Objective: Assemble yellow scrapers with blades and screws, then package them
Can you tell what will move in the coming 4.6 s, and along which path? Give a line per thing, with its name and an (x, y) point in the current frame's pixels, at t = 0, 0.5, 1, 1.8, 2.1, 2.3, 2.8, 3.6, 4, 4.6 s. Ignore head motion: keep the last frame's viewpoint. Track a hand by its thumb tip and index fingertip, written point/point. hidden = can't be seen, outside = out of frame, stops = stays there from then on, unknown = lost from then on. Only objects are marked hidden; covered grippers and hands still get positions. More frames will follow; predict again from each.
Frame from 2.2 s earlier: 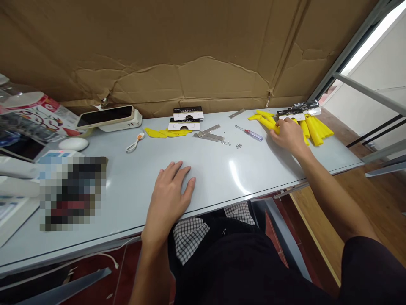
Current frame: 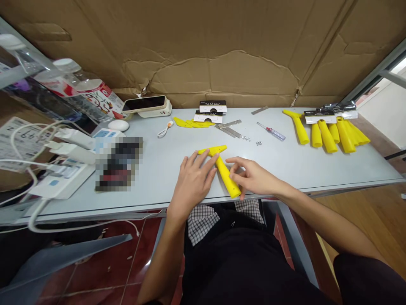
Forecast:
yellow scraper handle: (224, 170) (231, 162) stops
yellow scraper handle: (299, 127) (299, 127) (299, 127) (299, 127) (282, 130) (280, 131) (272, 114) stops
yellow scraper handle: (316, 135) (316, 135) (309, 132) (302, 129) (298, 125) (290, 126) (295, 132) (293, 126) stops
left hand: (214, 169)/(218, 156) (227, 172)/(226, 153) (228, 168)/(228, 149) (227, 166)/(228, 149) (226, 167)/(228, 148) (226, 167)/(227, 148) (226, 161)/(229, 143) (174, 127)/(185, 127) (200, 135)/(200, 142) (219, 146)/(219, 139)
right hand: (230, 176)/(222, 163) (273, 134)/(271, 132) (293, 134)/(295, 129) (304, 124)/(310, 125) (298, 124)/(298, 125) (290, 125)/(290, 123) (284, 106)/(278, 110) (264, 115)/(255, 122) (262, 115)/(257, 123) (239, 123)/(236, 123)

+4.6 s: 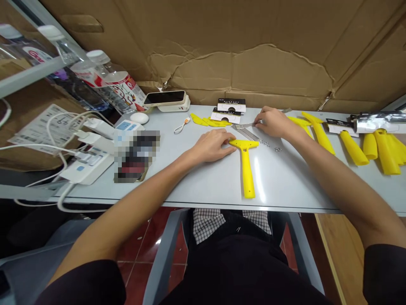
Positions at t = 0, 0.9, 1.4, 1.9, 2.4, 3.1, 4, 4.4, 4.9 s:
steel scraper blade: (246, 125) (247, 125) (244, 130) (248, 122) (243, 134) (246, 127) (243, 137) stops
left hand: (235, 148)/(235, 141) (236, 138)/(238, 133) (242, 141)/(243, 135) (241, 140)/(239, 133) (240, 139)/(241, 134) (239, 139)/(239, 131) (237, 136)/(238, 135) (233, 138)/(230, 131) (235, 140)/(226, 133)
right hand: (257, 125)/(255, 125) (257, 135)/(259, 135) (255, 137)/(258, 137) (260, 130)/(264, 133) (258, 137)/(256, 140) (259, 130)/(258, 132) (255, 140)/(251, 142) (254, 137)/(252, 136) (250, 145)/(253, 143)

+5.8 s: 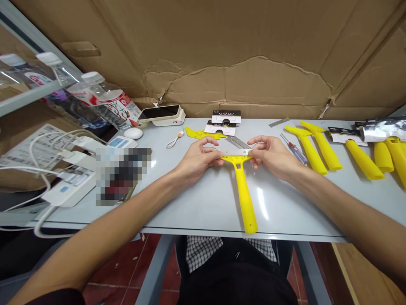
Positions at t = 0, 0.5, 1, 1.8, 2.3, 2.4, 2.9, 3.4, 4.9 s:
yellow plastic clamp plate: (194, 134) (194, 134) (194, 134) (197, 139) (197, 138) (196, 138) (196, 131) (197, 122) (235, 151)
left hand: (224, 154)/(216, 145) (224, 153)/(213, 147) (197, 127)/(188, 123) (194, 142)/(198, 132) (193, 142)/(198, 135) (192, 141)/(197, 135) (188, 138)/(196, 129) (184, 121)/(182, 113) (224, 148)/(224, 148)

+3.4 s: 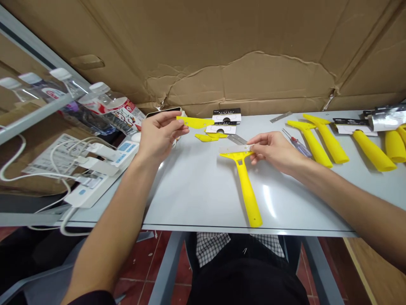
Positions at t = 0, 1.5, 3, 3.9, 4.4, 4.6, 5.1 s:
yellow plastic clamp plate: (195, 122) (235, 149) (235, 155) stops
left hand: (185, 122)/(183, 114) (224, 146)/(225, 146) (228, 156)/(227, 152) (228, 153)/(226, 158) (228, 154)/(226, 160) (228, 155)/(227, 161) (228, 153)/(231, 158)

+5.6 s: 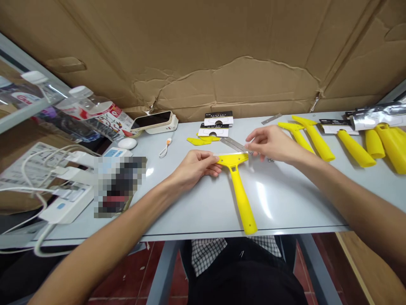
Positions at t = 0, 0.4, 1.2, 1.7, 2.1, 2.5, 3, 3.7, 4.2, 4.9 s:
yellow scraper handle: (241, 191) (239, 191) (239, 194) (238, 195) (238, 194) (239, 195) (247, 202) (246, 203) (246, 202) (240, 193)
steel scraper blade: (232, 153) (232, 153) (233, 155) (232, 156) (232, 155) (233, 155) (227, 158) (225, 159) (225, 158) (234, 151)
left hand: (221, 158)/(223, 163) (220, 159)/(221, 163) (222, 158)/(221, 166) (222, 158)/(221, 166) (221, 158)/(221, 166) (221, 159)/(222, 166) (228, 160)/(228, 170) (228, 161)/(228, 169) (228, 161)/(228, 170) (222, 154)/(222, 162)
right hand: (246, 147)/(247, 145) (278, 144)/(272, 146) (265, 153)/(260, 156) (264, 154)/(259, 156) (265, 154)/(264, 158) (258, 146)/(256, 149) (232, 161)/(231, 164) (242, 160)/(228, 164) (244, 162)/(229, 168) (237, 157)/(238, 159)

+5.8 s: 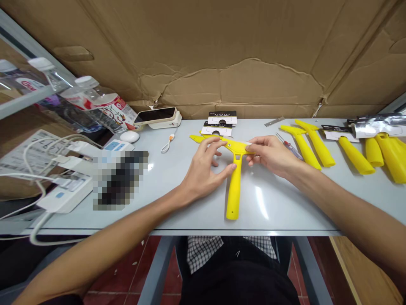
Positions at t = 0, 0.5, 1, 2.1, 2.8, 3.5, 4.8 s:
yellow scraper handle: (235, 180) (227, 178) (222, 174) (224, 175) (224, 178) (224, 179) (218, 172)
left hand: (233, 165)/(229, 144) (239, 174)/(232, 147) (235, 170)/(231, 152) (227, 155)/(222, 139) (232, 168)/(230, 140) (233, 168)/(232, 143) (231, 165)/(233, 147)
right hand: (242, 149)/(244, 151) (240, 151)/(244, 153) (240, 154)/(244, 156) (243, 150)/(247, 152) (241, 152)/(245, 153) (239, 153)/(245, 154) (231, 151)/(239, 152)

